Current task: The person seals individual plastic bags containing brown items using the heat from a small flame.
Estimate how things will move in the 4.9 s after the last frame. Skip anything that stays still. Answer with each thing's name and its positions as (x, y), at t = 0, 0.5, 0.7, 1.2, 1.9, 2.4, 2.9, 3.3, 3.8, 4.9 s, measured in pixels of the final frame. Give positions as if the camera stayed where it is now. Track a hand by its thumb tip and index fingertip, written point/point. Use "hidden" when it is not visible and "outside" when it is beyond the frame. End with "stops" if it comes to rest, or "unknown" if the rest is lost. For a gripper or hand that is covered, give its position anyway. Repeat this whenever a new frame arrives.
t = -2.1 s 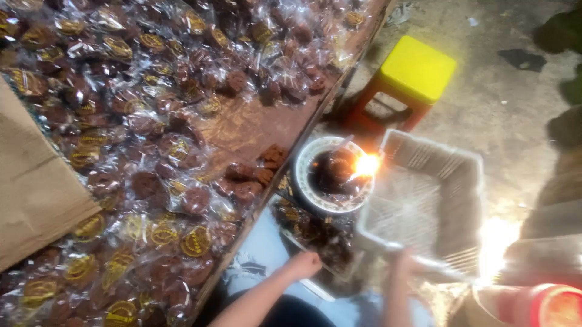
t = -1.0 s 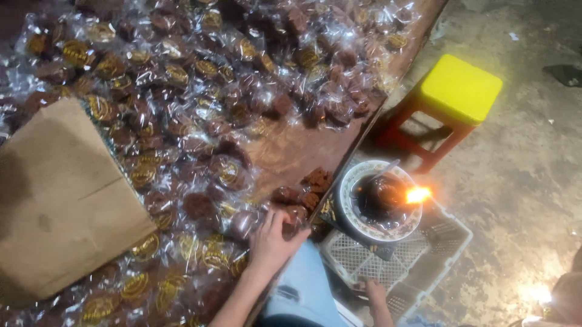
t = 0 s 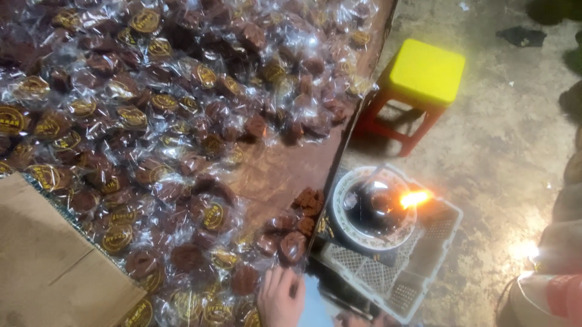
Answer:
bagged brown piece with gold label: (283, 221) (283, 222) (294, 216) (409, 253) (397, 254) (387, 251) (399, 232) (413, 260) hidden hidden
bagged brown piece with gold label: hidden hidden hidden hidden hidden hidden hidden hidden (223, 200) (405, 267)
left hand: (299, 279)/(294, 286) (284, 232)/(284, 208) (310, 226)/(305, 206) (418, 283)/(418, 244) (404, 243)/(402, 235) (387, 225)/(390, 238) (405, 242)/(392, 218) (418, 265)/(427, 270) (244, 198)/(225, 178) (409, 245)/(413, 248)
right hand: (334, 314)/(342, 317) (347, 299)/(345, 296) (365, 279)/(360, 265) (427, 262)/(417, 242) (425, 230)/(425, 218) (384, 254)/(387, 236) (410, 220)/(402, 220) (420, 251)/(430, 230) (444, 269)/(443, 263) (417, 253)/(411, 251)

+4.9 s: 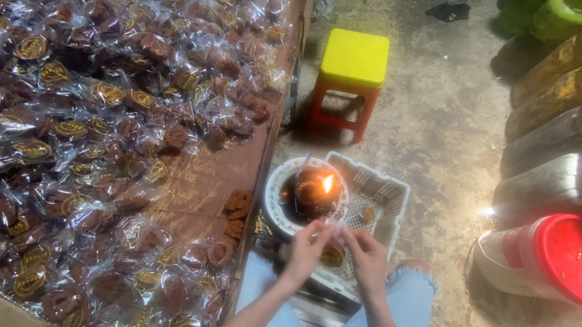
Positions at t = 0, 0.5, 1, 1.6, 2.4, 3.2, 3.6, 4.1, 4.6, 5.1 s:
bagged brown piece with gold label: (332, 250) (314, 247) (318, 223) (375, 259) hidden hidden hidden hidden hidden hidden
bagged brown piece with gold label: hidden hidden hidden hidden (312, 247) (336, 252) (313, 253) (330, 219) (328, 231) (374, 248)
left hand: (330, 228)/(337, 230) (318, 224)/(307, 207) (320, 231)/(322, 215) (248, 236)/(249, 217) (301, 233)/(297, 222) (332, 246)/(337, 227) (308, 226)/(311, 240) (323, 232)/(314, 211) (328, 237)/(330, 236) (232, 243)/(229, 223)
right hand: (344, 234)/(340, 233) (315, 236)/(309, 232) (329, 212)/(328, 209) (377, 244)/(382, 238) (327, 270)/(329, 242) (350, 244)/(359, 221) (310, 255)/(312, 239) (335, 202)/(330, 207) (335, 229)/(337, 233) (381, 235)/(386, 230)

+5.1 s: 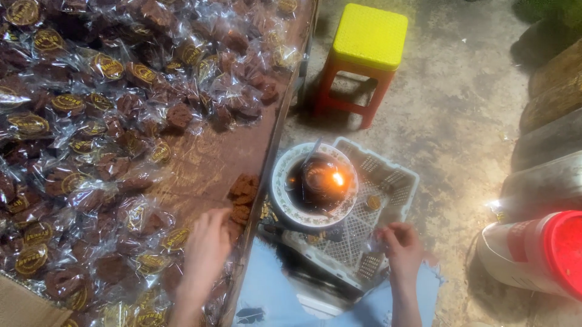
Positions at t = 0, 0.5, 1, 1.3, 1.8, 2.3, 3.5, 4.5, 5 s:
bagged brown piece with gold label: (226, 237) (226, 239) (351, 239) (341, 243) (322, 238) (334, 211) (377, 222) stops
bagged brown piece with gold label: hidden (143, 218) (143, 218) (143, 218) (143, 218) (143, 218) (144, 214) (224, 181) (348, 248)
left hand: (231, 230)/(229, 210) (241, 254)/(233, 232) (353, 280)/(346, 214) (340, 236)/(345, 224) (323, 217)/(326, 229) (336, 225)/(330, 206) (164, 205)/(134, 201) (244, 181)/(234, 171) (356, 273)/(353, 215)
right hand: (384, 231)/(390, 226) (341, 249)/(339, 245) (364, 238)/(359, 240) (360, 236)/(367, 210) (320, 242)/(320, 227) (342, 196)/(335, 202) (390, 240)/(389, 230) (338, 260)/(334, 257) (353, 238)/(350, 240)

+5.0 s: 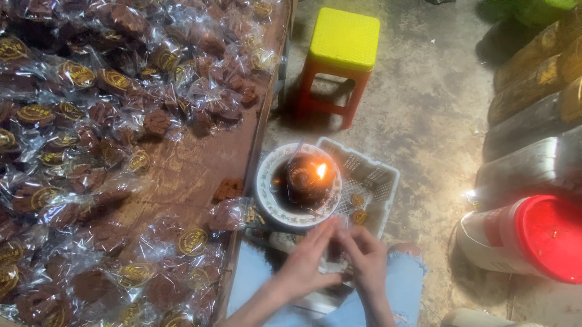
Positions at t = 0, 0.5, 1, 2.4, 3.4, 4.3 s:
bagged brown piece with gold label: (335, 247) (310, 246) (308, 221) hidden hidden hidden
bagged brown piece with gold label: (231, 215) (231, 215) (231, 215) (228, 221) (335, 268) (311, 244)
left hand: (345, 272)/(338, 214) (303, 225)/(314, 226) (307, 227)/(295, 201) (245, 218)/(227, 201) (341, 270)/(346, 256) (311, 218)/(306, 204)
right hand: (340, 237)/(337, 239) (325, 233)/(332, 230) (313, 219)/(310, 212) (345, 243)/(342, 235) (341, 262)/(341, 252) (314, 234)/(309, 230)

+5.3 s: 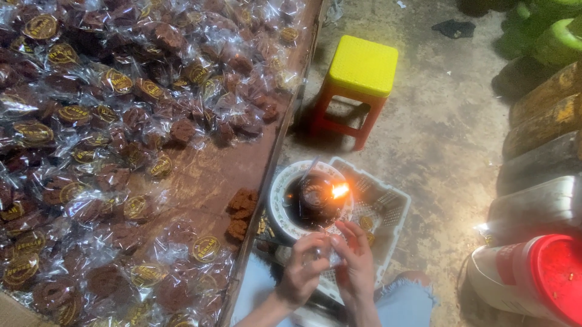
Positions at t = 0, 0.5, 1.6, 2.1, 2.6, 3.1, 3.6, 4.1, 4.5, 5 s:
bagged brown piece with gold label: (327, 253) (366, 258) hidden hidden hidden hidden hidden hidden hidden hidden
bagged brown piece with gold label: (136, 207) (136, 207) (345, 258) (321, 256) (330, 225) (338, 248) (362, 249) (373, 248) (373, 248) hidden
bagged brown piece with gold label: (206, 248) (206, 248) (206, 248) (206, 248) (206, 248) (206, 248) (221, 259) (235, 268) (250, 237) (362, 266)
left hand: (325, 258)/(330, 254) (237, 215)/(236, 190) (334, 238)/(342, 245) (321, 227)/(322, 233) (333, 234)/(329, 214) (336, 253)/(345, 254) (239, 250)/(228, 230) (239, 285)/(233, 255) (250, 238)/(232, 225) (364, 275)/(365, 252)
right hand: (333, 244)/(345, 221) (370, 259)/(374, 244) (349, 248)/(344, 246) (319, 255)/(315, 254) (340, 207)/(336, 211) (347, 238)/(354, 238) (374, 256)/(372, 248) (342, 267)/(338, 263) (334, 273)/(329, 269) (373, 243)/(369, 237)

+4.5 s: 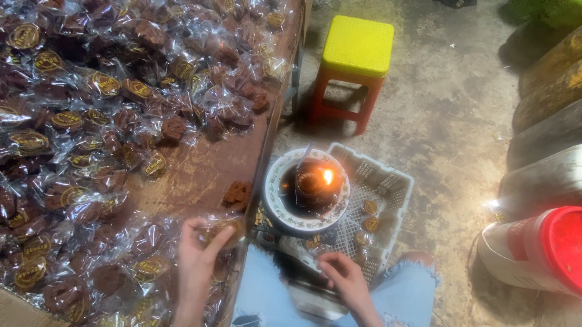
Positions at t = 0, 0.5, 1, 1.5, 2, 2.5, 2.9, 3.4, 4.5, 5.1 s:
bagged brown piece with gold label: (224, 232) (341, 256) (334, 251) (319, 239) (322, 223) (325, 225) (340, 237) (362, 240) hidden hidden
bagged brown piece with gold label: (188, 231) (188, 231) (188, 231) (188, 231) (188, 231) (188, 231) (188, 231) (195, 232) (321, 241) (305, 247)
left hand: (232, 233)/(216, 221) (344, 265)/(349, 242) (343, 251)/(349, 238) (308, 213)/(317, 219) (315, 214)/(306, 194) (323, 230)/(324, 216) (329, 247)/(333, 245) (210, 244)/(197, 221) (322, 255)/(328, 226) (305, 226)/(311, 241)
right hand: (322, 265)/(318, 261) (357, 233)/(354, 227) (339, 234)/(341, 224) (333, 231)/(339, 227) (326, 209)/(324, 208) (334, 212)/(342, 206) (349, 223)/(346, 209) (374, 247)/(374, 235) (355, 245)/(347, 241) (315, 249)/(318, 235)

